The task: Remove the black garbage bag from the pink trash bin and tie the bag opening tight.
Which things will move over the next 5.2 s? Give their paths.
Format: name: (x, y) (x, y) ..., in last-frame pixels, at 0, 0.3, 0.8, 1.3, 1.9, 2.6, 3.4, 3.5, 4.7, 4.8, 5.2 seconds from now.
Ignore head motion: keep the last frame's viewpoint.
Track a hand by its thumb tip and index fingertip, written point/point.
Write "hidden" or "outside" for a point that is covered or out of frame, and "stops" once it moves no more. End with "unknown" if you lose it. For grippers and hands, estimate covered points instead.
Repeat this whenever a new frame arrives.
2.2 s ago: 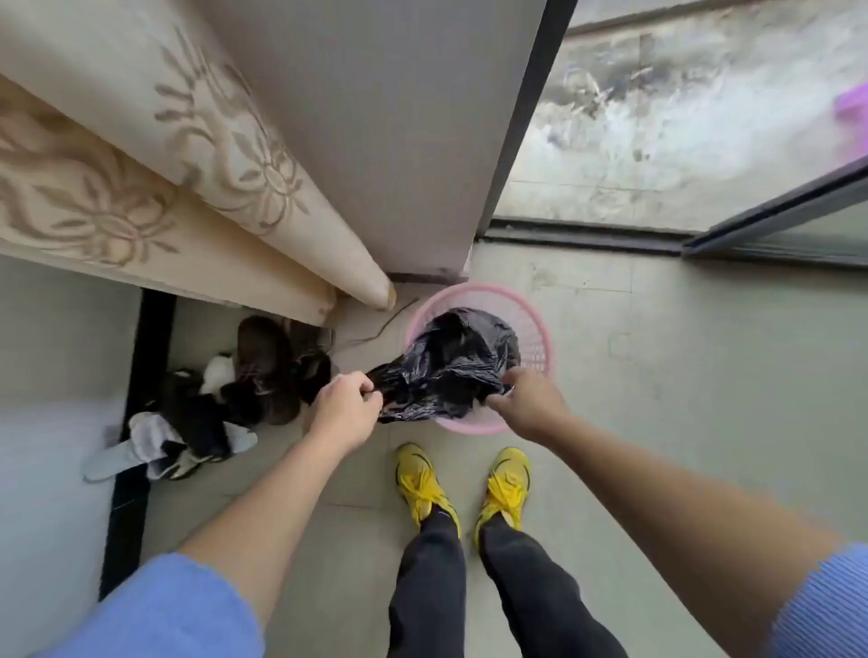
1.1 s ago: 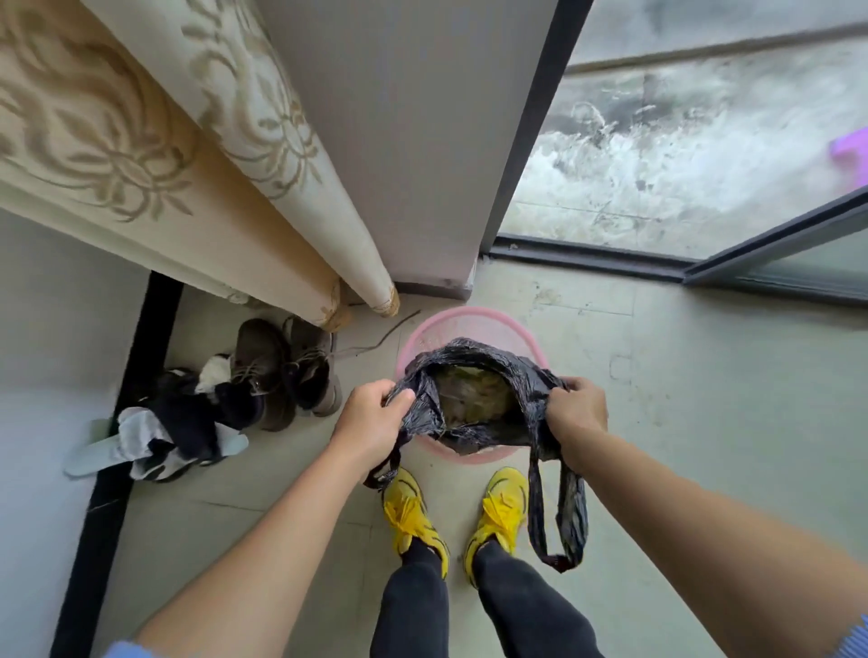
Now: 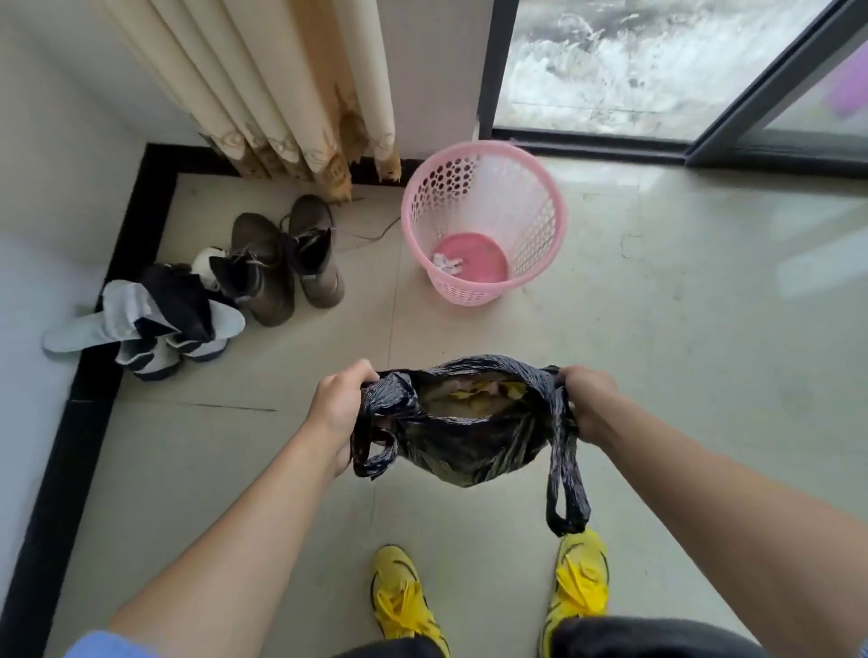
filled black garbage bag: (468, 421) (460, 397) (465, 376) (469, 400) (458, 386) (459, 383) (461, 396) (464, 401) (473, 409) stops
left hand: (379, 381)/(381, 391) (395, 370)/(409, 375) (437, 354)/(443, 331) (450, 438)/(446, 376) (405, 351)/(407, 346) (404, 342)/(407, 343) (421, 350)/(427, 351) (424, 342)/(430, 353) (461, 375)/(463, 369) (455, 378)/(460, 371) (472, 388)/(472, 381)
right hand: (553, 389)/(555, 380) (525, 353)/(530, 355) (524, 301)/(514, 284) (500, 341)/(493, 343) (505, 373)/(496, 337) (504, 327)/(493, 336) (492, 328)/(481, 332) (496, 327)/(493, 338) (487, 335)/(485, 346) stops

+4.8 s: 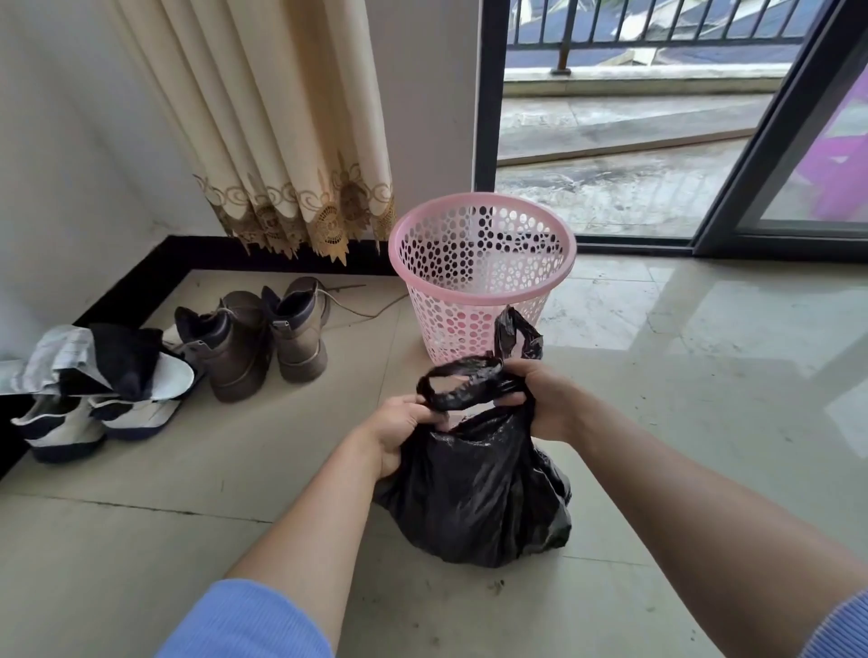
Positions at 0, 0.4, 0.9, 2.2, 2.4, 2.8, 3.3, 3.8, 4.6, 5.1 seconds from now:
filled black garbage bag: (475, 482) (478, 487) (471, 479) (451, 476) (450, 482) (448, 483) (450, 455) (449, 461) (445, 494) (448, 492)
left hand: (449, 426)/(456, 414) (472, 426)/(474, 426) (423, 404)/(430, 397) (326, 403)/(332, 394) (379, 402)/(373, 409) (430, 428)/(411, 447) (415, 424)/(406, 440) (400, 402)/(392, 404) (404, 371)/(398, 380) (424, 405)/(430, 397)
right hand: (494, 368)/(489, 373) (498, 371)/(486, 379) (489, 366)/(479, 369) (571, 390)/(559, 383) (572, 377)/(552, 380) (493, 359)/(480, 376) (506, 380)/(503, 392) (470, 374)/(474, 395) (421, 422)/(427, 433) (469, 381)/(457, 402)

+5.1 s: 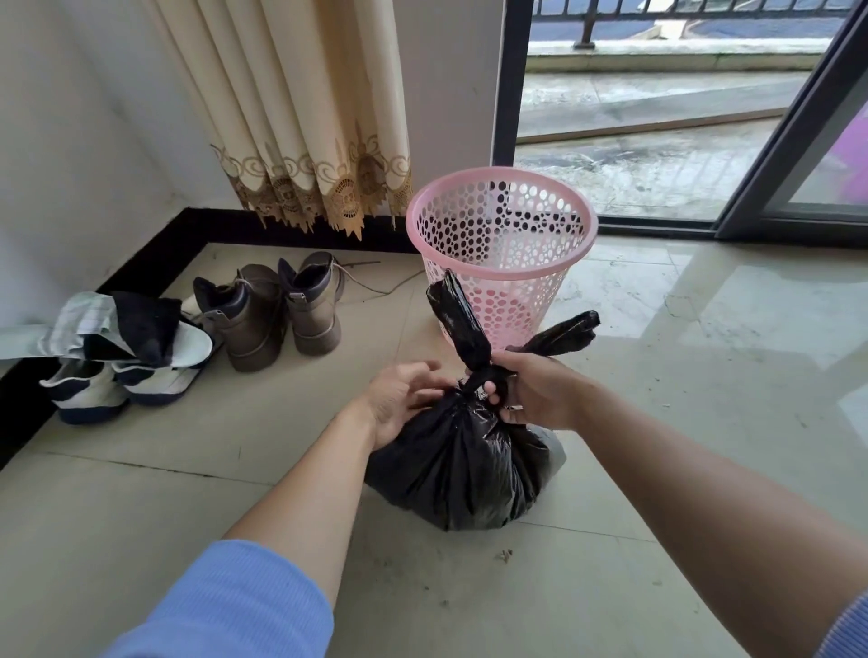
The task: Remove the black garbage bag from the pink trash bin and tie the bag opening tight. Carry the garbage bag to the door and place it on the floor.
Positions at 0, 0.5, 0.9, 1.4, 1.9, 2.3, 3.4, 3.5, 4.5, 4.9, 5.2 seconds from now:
filled black garbage bag: (461, 461) (461, 459) (470, 470) (471, 472) (480, 480) (467, 466) outside hidden hidden hidden hidden
left hand: (439, 376)/(445, 369) (453, 392)/(453, 392) (470, 403)/(475, 401) (449, 386)/(460, 375) (486, 415)/(492, 412) (438, 408)/(441, 408) (300, 88)/(351, 92) unknown
right hand: (484, 355)/(472, 375) (472, 394)/(473, 383) (522, 364)/(508, 360) (526, 357)/(528, 373) (531, 371)/(529, 382) (552, 381)/(543, 382) outside unknown

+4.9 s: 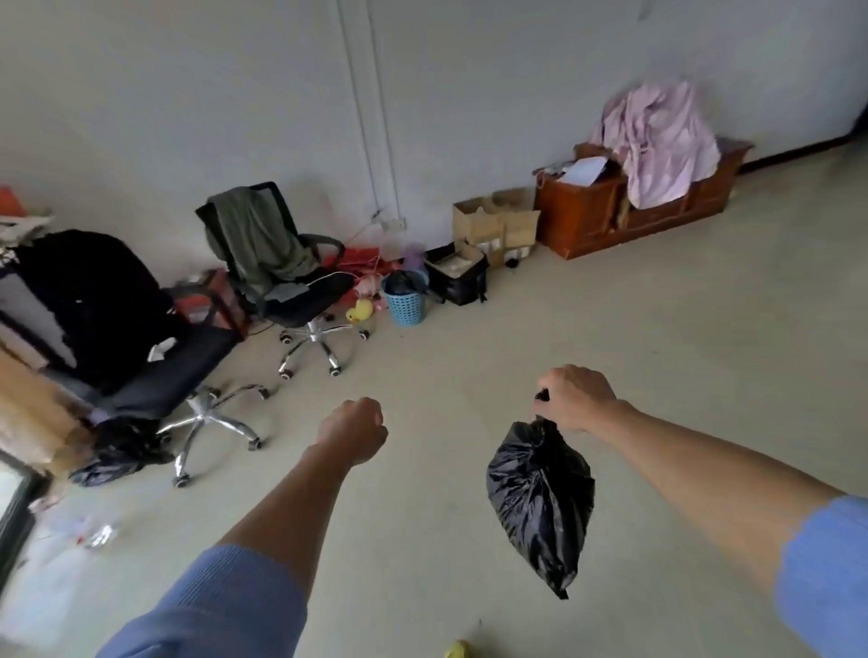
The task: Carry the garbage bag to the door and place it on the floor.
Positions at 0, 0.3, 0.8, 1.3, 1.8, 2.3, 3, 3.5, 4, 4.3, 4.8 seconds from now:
filled black garbage bag: (541, 499) (601, 385) (706, 287) (721, 219) (752, 177) (791, 139) (820, 115) (855, 97) (865, 82) outside outside
left hand: (378, 425)/(381, 422) (498, 302)/(498, 303) (623, 224)/(624, 228) (659, 177)/(659, 181) (710, 144)/(711, 148) (742, 119)/(741, 122) (794, 92)/(792, 96) (810, 84)/(808, 89) (839, 67)/(835, 71) (851, 67)/(848, 70) (863, 60)/(861, 64)
right hand: (532, 399)/(543, 398) (631, 319)/(650, 325) (718, 246)/(734, 238) (758, 188)/(769, 187) (781, 151)/(791, 151) (808, 122)/(816, 121) (847, 96)/(852, 95) (866, 85)/outside outside outside outside

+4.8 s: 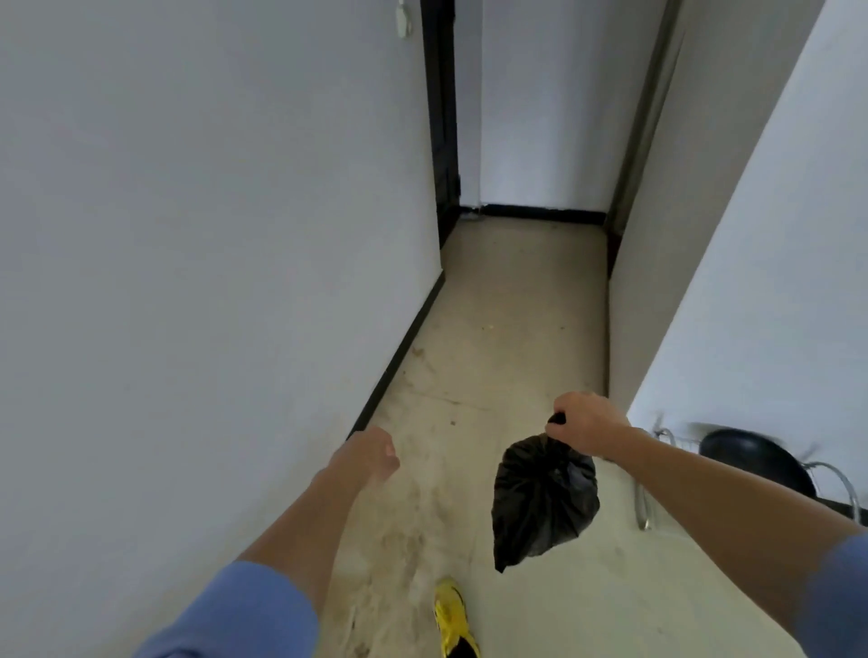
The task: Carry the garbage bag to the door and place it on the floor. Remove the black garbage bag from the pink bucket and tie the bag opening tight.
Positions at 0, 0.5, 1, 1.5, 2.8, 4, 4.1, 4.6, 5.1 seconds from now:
filled black garbage bag: (542, 497) (499, 314) (494, 236) (476, 205) (450, 256) (472, 199) (472, 199) hidden hidden
left hand: (390, 458)/(391, 454) (422, 273)/(421, 278) (439, 220)/(438, 224) (436, 198)/(436, 202) (438, 257)/(439, 259) (446, 204)/(444, 209) (449, 212)/(447, 218) (524, 266)/(522, 274) (602, 351)/(600, 362)
right hand: (549, 426)/(564, 431) (512, 271)/(522, 274) (497, 217)/(504, 218) (482, 193)/(489, 191) (457, 253)/(456, 255) (436, 188)/(434, 196) (430, 193)/(427, 201) (448, 238)/(441, 251) (492, 367)/(492, 388)

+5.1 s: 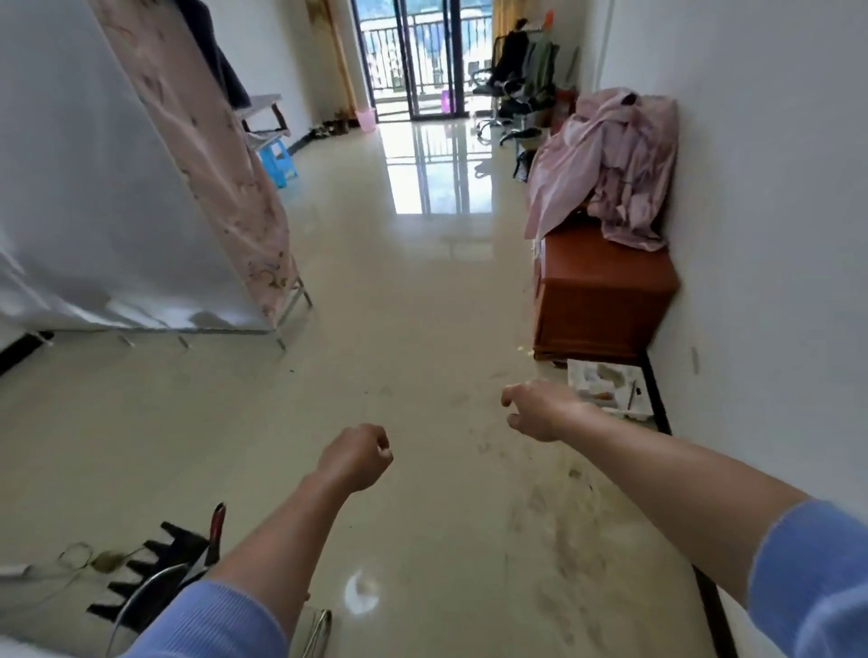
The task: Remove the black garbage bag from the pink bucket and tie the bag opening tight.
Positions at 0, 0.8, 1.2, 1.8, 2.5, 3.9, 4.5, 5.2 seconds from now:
left hand: (384, 449)/(386, 452) (194, 338)/(199, 345) (104, 309)/(108, 317) outside outside outside outside outside
right hand: (507, 413)/(503, 400) (267, 283)/(264, 282) (172, 261)/(170, 263) (16, 276)/(15, 280) outside outside outside outside

